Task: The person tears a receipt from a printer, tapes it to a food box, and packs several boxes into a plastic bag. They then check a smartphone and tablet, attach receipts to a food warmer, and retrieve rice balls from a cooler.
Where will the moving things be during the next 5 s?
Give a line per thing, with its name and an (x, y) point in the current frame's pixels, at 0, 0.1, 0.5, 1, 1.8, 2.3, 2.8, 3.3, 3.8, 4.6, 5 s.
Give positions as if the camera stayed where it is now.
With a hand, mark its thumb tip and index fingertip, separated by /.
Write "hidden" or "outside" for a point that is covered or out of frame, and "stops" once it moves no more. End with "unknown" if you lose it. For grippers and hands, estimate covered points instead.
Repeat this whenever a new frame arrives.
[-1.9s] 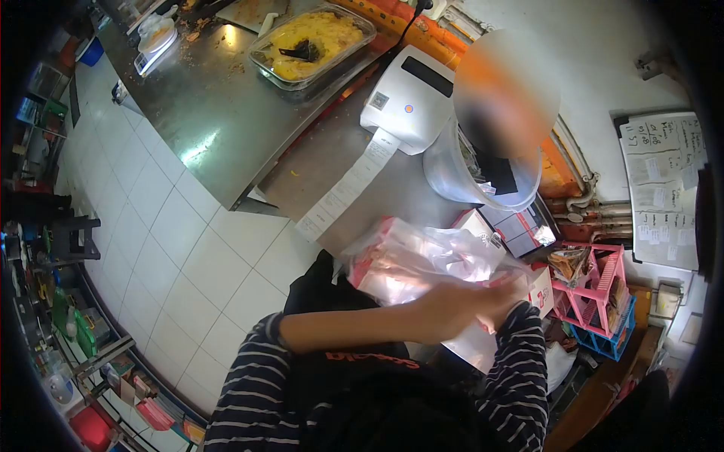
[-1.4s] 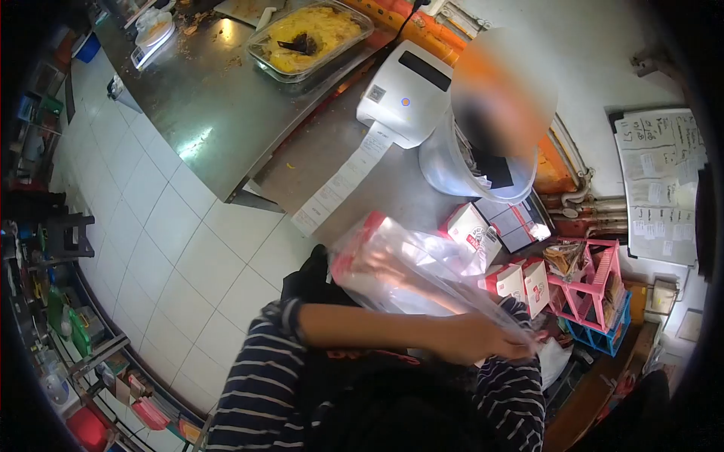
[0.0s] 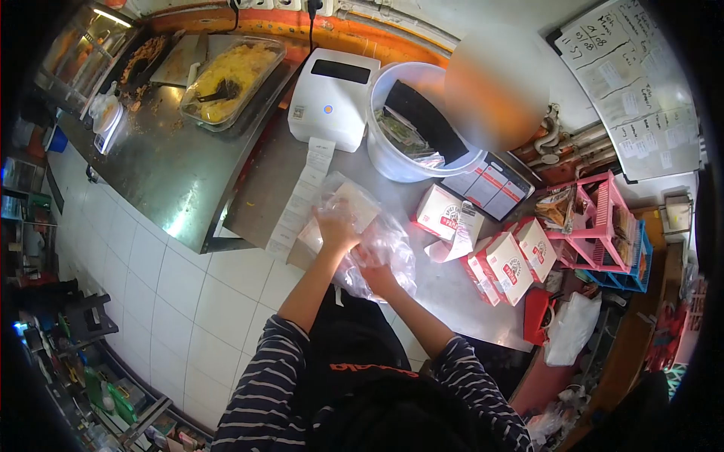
clear plastic bag: (362, 240) (366, 239) (369, 237) (382, 242) (384, 254) (365, 265) (364, 249) (390, 268) (396, 263) (343, 195) (360, 260)
red and white food box: (506, 268) (506, 268) (506, 268) (506, 268) (463, 255) (373, 277) (386, 247) (387, 254) (378, 255) (374, 256) (372, 257)
red and white food box: (481, 278) (481, 278) (481, 278) (481, 278) (481, 278) (481, 278) (481, 278) (481, 278) (499, 269) (369, 267) (338, 232)
left hand: (365, 233)/(353, 207) (371, 233)/(361, 209) (380, 229)/(363, 197) (374, 239)/(358, 205) (342, 247)/(342, 211) (334, 236)/(348, 213) (397, 273)/(382, 239) (394, 285)/(384, 242) (388, 264)/(373, 231) (318, 211)/(327, 176) (315, 196)/(342, 183)
right hand: (365, 273)/(354, 254) (368, 277)/(356, 256) (380, 286)/(365, 267) (380, 289)/(369, 263) (476, 303)/(488, 229) (398, 278)/(361, 252) (394, 302)/(401, 279) (446, 342)/(455, 333) (496, 287)/(503, 269) (388, 313)/(364, 222) (340, 239)/(322, 223)

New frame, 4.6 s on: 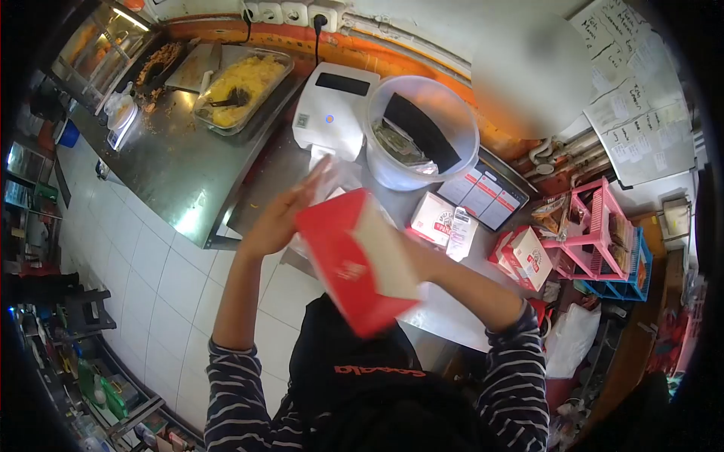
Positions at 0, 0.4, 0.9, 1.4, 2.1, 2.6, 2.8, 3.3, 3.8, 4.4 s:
clear plastic bag: (334, 186) (346, 245) (415, 245) (384, 242) (367, 259) (397, 248) (388, 246) (345, 240) (370, 245) (376, 244)
red and white food box: (359, 260) (334, 233) (329, 224) (329, 224) (329, 224) (329, 224) (329, 224) hidden hidden hidden
red and white food box: (524, 258) (524, 258) (523, 256) (507, 246) (362, 272) (365, 264) (365, 264) (365, 264) (372, 260) (374, 251)
red and white food box: hidden hidden hidden hidden (525, 255) (516, 255) (500, 256) (331, 226) (332, 220) (332, 220)
left hand: (310, 199)/(321, 171) (308, 184)/(334, 176) (313, 185)/(326, 165) (306, 197)/(313, 174) (379, 229)/(389, 210) (304, 197)/(315, 181) (298, 201)/(310, 183) (273, 192)/(296, 187) (355, 287)/(375, 253) (358, 283)/(371, 261)
right hand: (373, 299)/(351, 211) (336, 239)/(319, 223) (520, 269)/(531, 243) (515, 282)/(525, 218) (382, 271)/(368, 267) (504, 274)/(519, 237) (498, 279)/(510, 227) (327, 243)/(296, 224) (484, 229)/(481, 221) (460, 259)/(463, 262)

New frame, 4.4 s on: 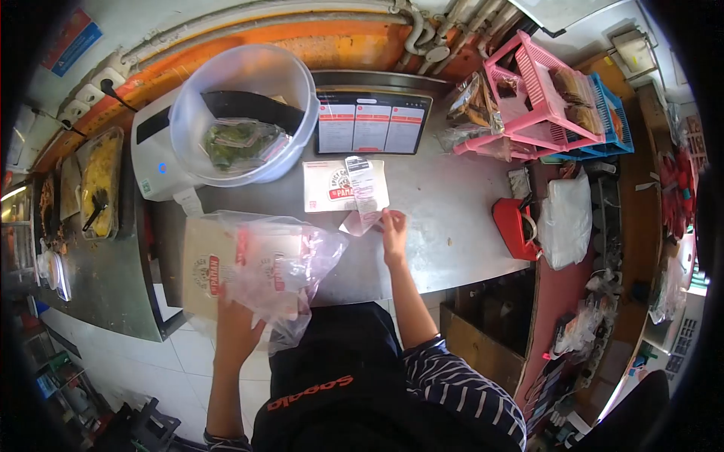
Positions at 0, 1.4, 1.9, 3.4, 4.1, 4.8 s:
clear plastic bag: (260, 271) (266, 272) (244, 278) (235, 275) (251, 285) (251, 284)
red and white food box with receipt: (344, 185) (344, 185) (342, 184) (280, 258) (276, 277) (277, 277)
printed paper receipt: (364, 195) (369, 211) (370, 228) hidden (317, 249) hidden
left hand: (266, 320)/(262, 294) (263, 321)/(256, 300) (157, 326)/(173, 305) (300, 293)/(253, 251) (301, 263)/(269, 239) (306, 242)/(278, 216)
right hand: (381, 212)/(390, 211) (376, 255)/(375, 258) (349, 216)/(341, 165) (314, 286)/(288, 237) (338, 342)/(359, 309) (336, 337)/(351, 325)

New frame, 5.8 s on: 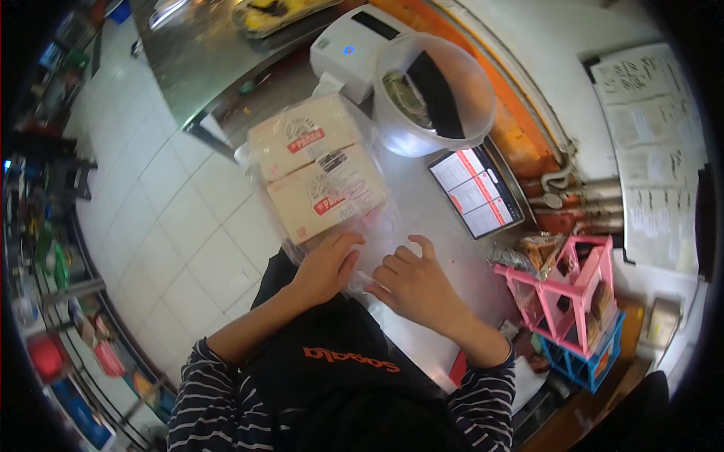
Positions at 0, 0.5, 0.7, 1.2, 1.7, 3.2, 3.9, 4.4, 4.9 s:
clear plastic bag: (320, 186) (339, 194) (346, 197) (348, 199) (348, 190) (360, 216) (389, 238) (398, 225) (395, 219)
red and white food box: (302, 136) (302, 136) (302, 136) (302, 136) (302, 136) (319, 186) (327, 189) (349, 196) (331, 194)
red and white food box with receipt: (328, 191) (328, 191) (328, 191) (328, 191) (328, 191) (366, 236) (377, 233) (407, 232) (384, 234)
printed paper receipt: (348, 188) (359, 193) (364, 195) (373, 200) (379, 186) hidden (378, 209) (412, 217) (386, 214)
left hand: (357, 262)/(361, 242) (374, 250)/(377, 232) (376, 249)/(382, 237) (368, 242)/(365, 230) (319, 164)/(319, 154) (380, 273)/(399, 218) (403, 271)/(417, 248) (410, 305)/(430, 279) (353, 298)/(358, 280)
right hand: (375, 286)/(380, 276) (411, 279)/(405, 271) (418, 285)/(410, 280) (419, 283)/(410, 276) (398, 272)/(395, 266) (386, 269)/(397, 244) (489, 291)/(502, 301) (441, 265)/(451, 257) (444, 198)/(465, 172)

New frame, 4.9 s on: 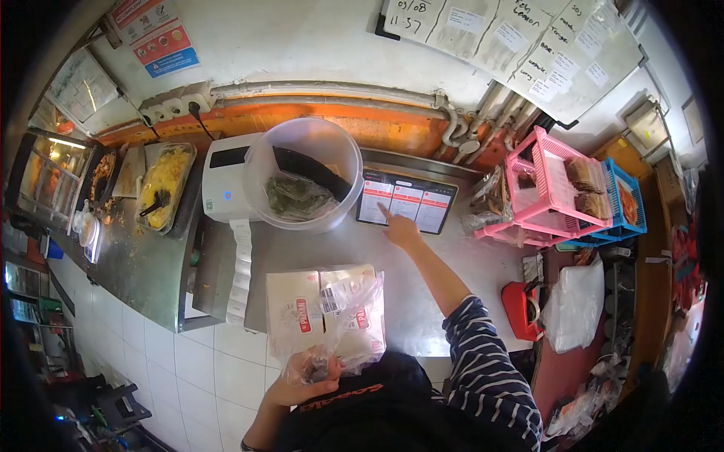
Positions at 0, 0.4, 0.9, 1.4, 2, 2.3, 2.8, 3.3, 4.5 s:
clear plastic bag: (326, 319) (326, 316) (325, 318) (325, 318) (325, 319) (316, 320) (314, 313) (309, 313) (307, 311)
red and white food box: (295, 314) (295, 314) (295, 314) (295, 314) (295, 314) (285, 312) (285, 300) stops
printed paper receipt: (339, 297) (339, 297) (339, 297) (339, 297) (339, 297) (328, 299) (330, 286) (333, 295) hidden
left hand: (337, 384)/(333, 372) (313, 372)/(312, 366) (300, 370)/(289, 368) (301, 372)/(288, 370) (304, 373)/(291, 370) (306, 359)/(295, 352) (302, 372)/(303, 336) (305, 315)/(309, 306) (327, 315)/(332, 294)
right hand: (384, 233)/(380, 201) (385, 231)/(378, 202) (388, 227)/(384, 198) (387, 236)/(382, 210) (385, 234)/(385, 205) (371, 288)/(369, 239) (319, 312)/(315, 301) (322, 331)/(318, 300) (330, 289)/(329, 263)

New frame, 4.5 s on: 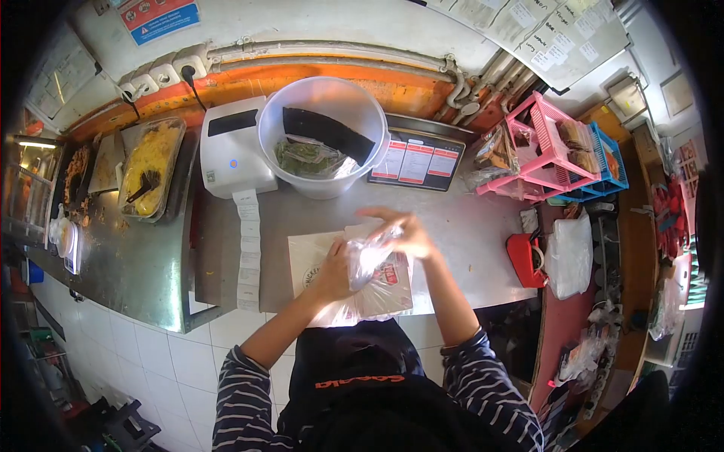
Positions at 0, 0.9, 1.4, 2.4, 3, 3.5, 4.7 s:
clear plastic bag: (353, 273) (422, 275) (477, 250) (437, 282) (469, 276) stops
red and white food box: (315, 272) (402, 298) (441, 272) (401, 297) (427, 288) stops
red and white food box with receipt: (379, 275) (421, 251) (462, 238) (440, 270) (463, 261) stops
printed paper receipt: hidden hidden (443, 239) (420, 271) (435, 267) (450, 264) (452, 259)
left hand: (369, 276)/(373, 252) (425, 277)/(423, 277) (479, 253)/(474, 250) (434, 298)/(430, 282) (474, 277)/(470, 269) (472, 292)/(470, 281) (473, 290)/(475, 282)
right hand: (385, 241)/(375, 217) (412, 219)/(414, 217) (543, 242)/(538, 242) (500, 267)/(497, 267) (473, 288)/(476, 282) (480, 291)/(480, 284) (483, 280)/(482, 275)

